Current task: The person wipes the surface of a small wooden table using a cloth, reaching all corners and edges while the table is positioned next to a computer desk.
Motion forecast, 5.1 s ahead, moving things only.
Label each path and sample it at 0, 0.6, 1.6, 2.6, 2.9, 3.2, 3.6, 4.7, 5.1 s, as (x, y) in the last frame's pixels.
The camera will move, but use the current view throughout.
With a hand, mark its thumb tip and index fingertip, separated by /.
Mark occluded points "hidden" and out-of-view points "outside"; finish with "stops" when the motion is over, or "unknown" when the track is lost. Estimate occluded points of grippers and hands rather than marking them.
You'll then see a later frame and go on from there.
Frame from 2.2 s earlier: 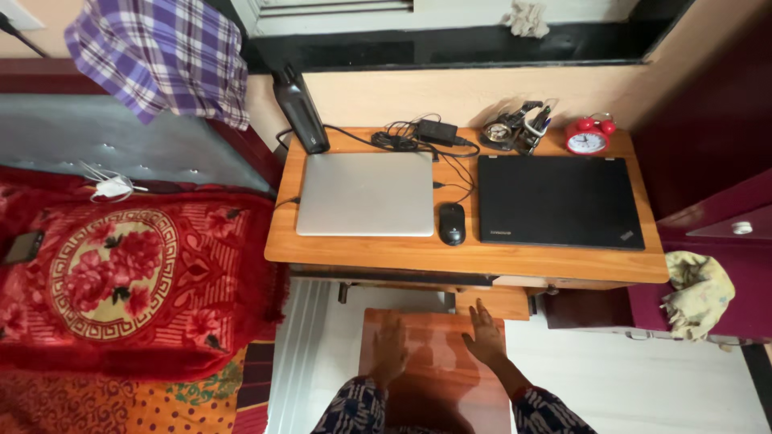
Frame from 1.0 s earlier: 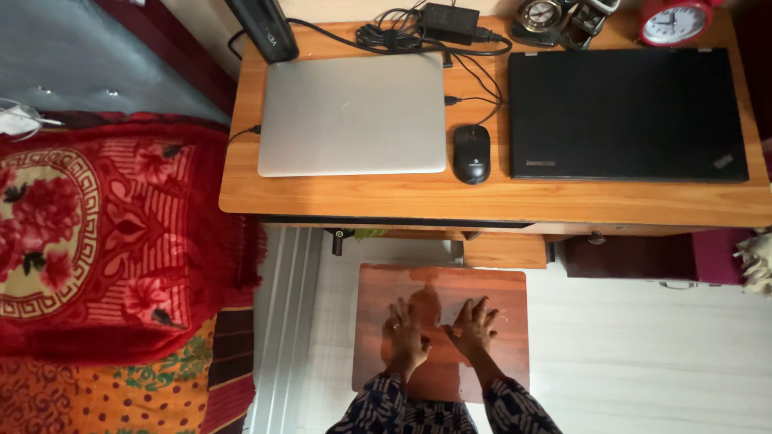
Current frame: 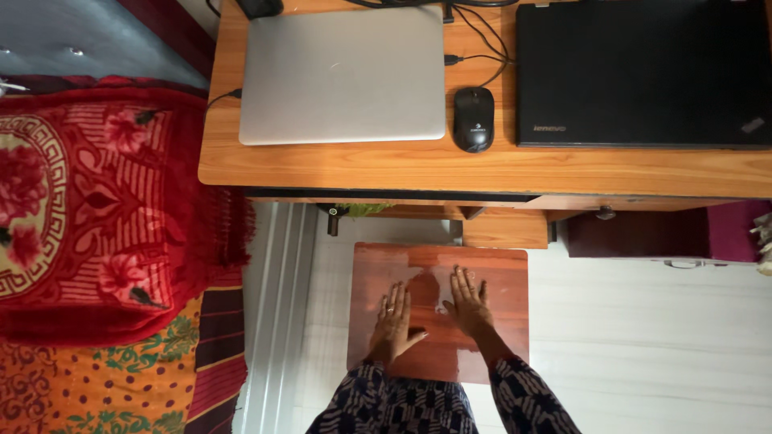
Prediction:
pale yellow floral cloth: (764, 239) (764, 239) (764, 239) (572, 273) (503, 246) (473, 294) (447, 319) (428, 305) (424, 289)
left hand: (428, 338)/(406, 288) (443, 332)/(430, 288) (474, 314)/(471, 264) (512, 226)/(534, 248) (480, 234)/(483, 230) (416, 267)/(418, 257) (380, 308)/(379, 315) (407, 344)/(419, 334) (389, 336)/(369, 293)
right hand: (444, 302)/(453, 274) (497, 297)/(514, 272) (705, 226)/(713, 222) (601, 255)/(603, 280) (521, 301)/(543, 319) (524, 292)/(540, 299) (485, 301)/(501, 285) (440, 328)/(449, 299) (399, 306)/(443, 275)

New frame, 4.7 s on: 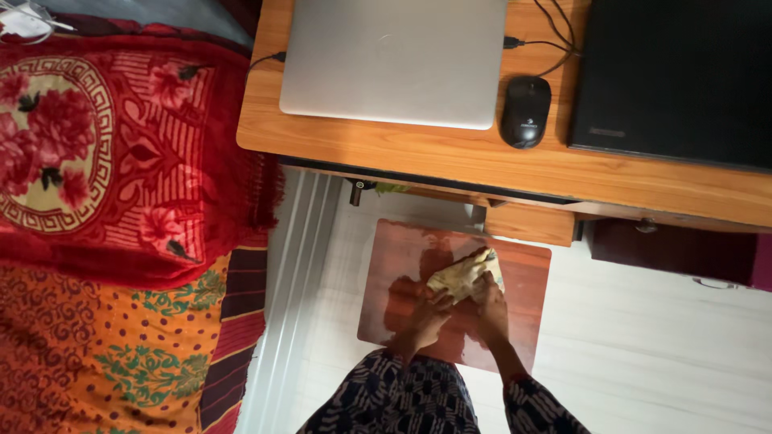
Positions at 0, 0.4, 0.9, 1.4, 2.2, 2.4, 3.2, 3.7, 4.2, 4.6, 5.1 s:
pale yellow floral cloth: (467, 276) (464, 260) (439, 249) (469, 248) (521, 264) (519, 263) (484, 251) (480, 256) stops
left hand: (440, 312)/(453, 303) (422, 304)/(403, 262) (421, 320)/(390, 262) stops
right hand: (477, 299)/(488, 270) (434, 276)/(481, 245) (437, 276)/(425, 247) (480, 278)/(455, 251) (469, 277)/(517, 257) (469, 272)/(514, 257) (447, 269)/(478, 245) (450, 290)/(469, 250) (449, 301)/(464, 253) stops

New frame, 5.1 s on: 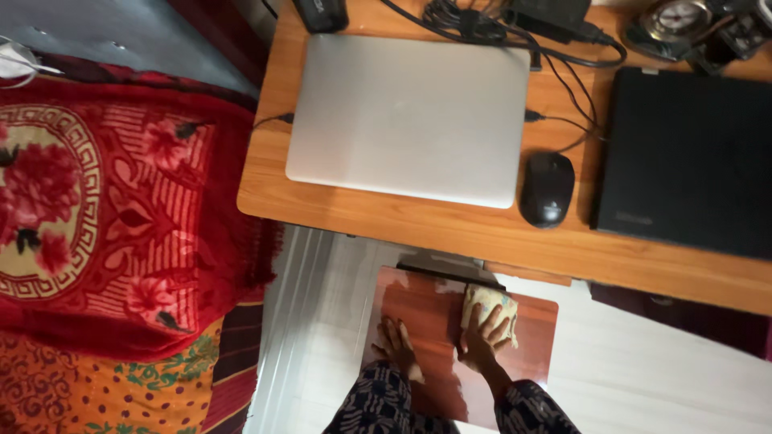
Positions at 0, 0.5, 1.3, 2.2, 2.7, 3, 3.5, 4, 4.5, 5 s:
pale yellow floral cloth: (490, 312) (494, 316) (495, 316) (498, 320) (497, 297) (496, 294) (475, 277) (471, 289) (530, 319) (487, 284)
right hand: (461, 348)/(478, 303) (463, 350)/(481, 306) (462, 359)/(484, 308) (462, 362)/(485, 312) (465, 337)/(487, 287) (465, 335)/(485, 285) (455, 300)/(466, 268) (472, 319)/(454, 294) (502, 323)/(521, 306) (466, 301)/(476, 274)

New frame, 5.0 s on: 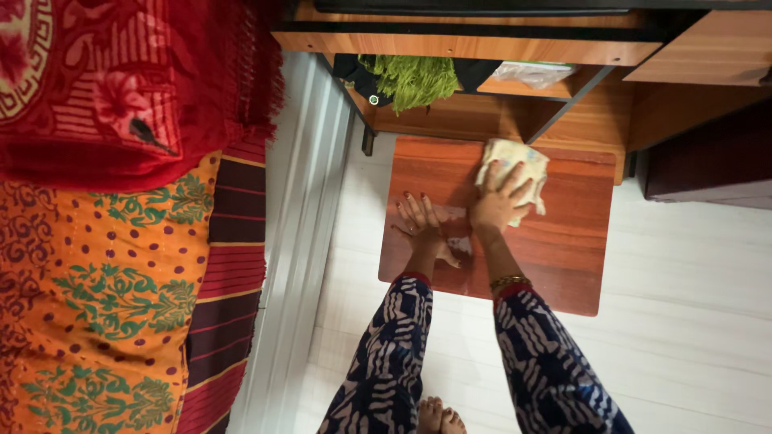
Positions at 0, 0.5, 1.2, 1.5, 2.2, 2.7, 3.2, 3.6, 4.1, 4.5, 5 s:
pale yellow floral cloth: (513, 172) (459, 184) (566, 201) (535, 193) (533, 218) (520, 230) (468, 223) (546, 218) (580, 218) (511, 200) (456, 197)
left hand: (458, 264)/(420, 194) (457, 262)/(418, 194) (460, 256)/(419, 186) (461, 256)/(419, 189) (460, 261)/(422, 194) (443, 240)/(433, 212) (449, 244)/(429, 213) (446, 240)/(430, 210) stops
right hand: (487, 198)/(499, 161) (453, 228)/(443, 193) (531, 224)/(546, 188) (513, 226)/(515, 179) (518, 250)/(517, 217) (488, 255)/(505, 228) (461, 260)/(450, 232) (518, 249)/(525, 218) (542, 234)/(569, 209) (487, 226)/(497, 196) (456, 235)/(446, 205)

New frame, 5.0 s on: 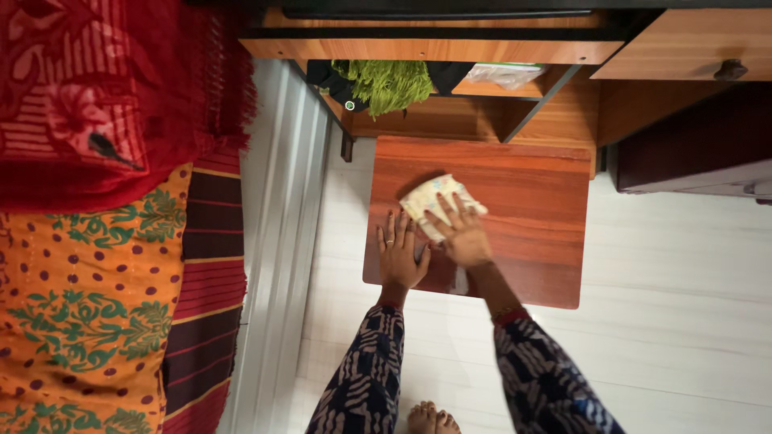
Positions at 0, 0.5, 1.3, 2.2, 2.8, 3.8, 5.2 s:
pale yellow floral cloth: (439, 203) (491, 119) (510, 221) (440, 200) (550, 205) (539, 233) (478, 250)
wooden sliding tray with black keyboard: (432, 47) (441, 47) (439, 103) stops
left hand: (426, 246)/(411, 220) (429, 246)/(414, 217) (429, 241)/(413, 211) (429, 240)/(416, 214) (428, 239)/(413, 209) (422, 249)/(386, 231) (481, 276)/(472, 248)
right hand: (441, 240)/(429, 211) (511, 127)/(533, 56) (504, 243)/(526, 208) (430, 226)/(427, 207) (523, 216)/(535, 199) (510, 249)/(523, 231) (486, 275)/(501, 248)

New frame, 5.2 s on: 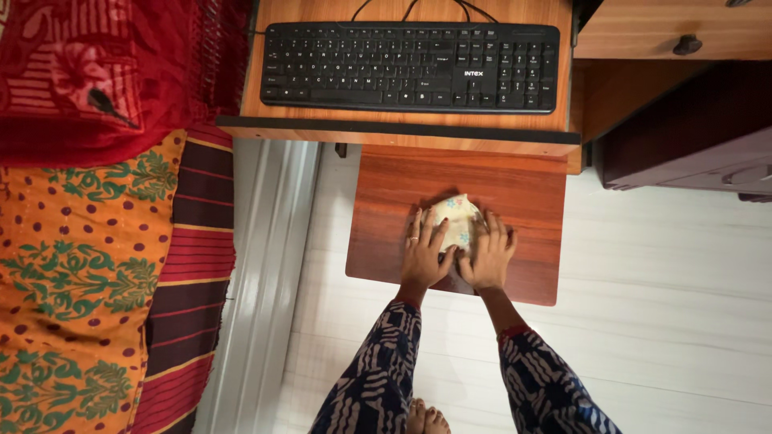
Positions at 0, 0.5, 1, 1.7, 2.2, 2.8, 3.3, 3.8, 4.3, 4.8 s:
pale yellow floral cloth: (454, 223) (448, 203) (447, 201) (460, 205) (439, 194) (399, 205) (387, 193) (392, 188) (378, 183) (379, 185)
left hand: (456, 247)/(447, 221) (449, 231)/(433, 202) (446, 231)/(425, 200) (445, 235)/(429, 216) (438, 221)/(440, 185) (412, 223)/(384, 200) (408, 213)/(391, 185) (414, 216)/(406, 185) (404, 202)/(384, 175) (406, 203)/(384, 177)
right hand: (461, 248)/(476, 221) (458, 235)/(473, 207) (460, 230)/(483, 203) (470, 224)/(509, 210) (466, 225)/(505, 213) (466, 223)/(507, 210) stops

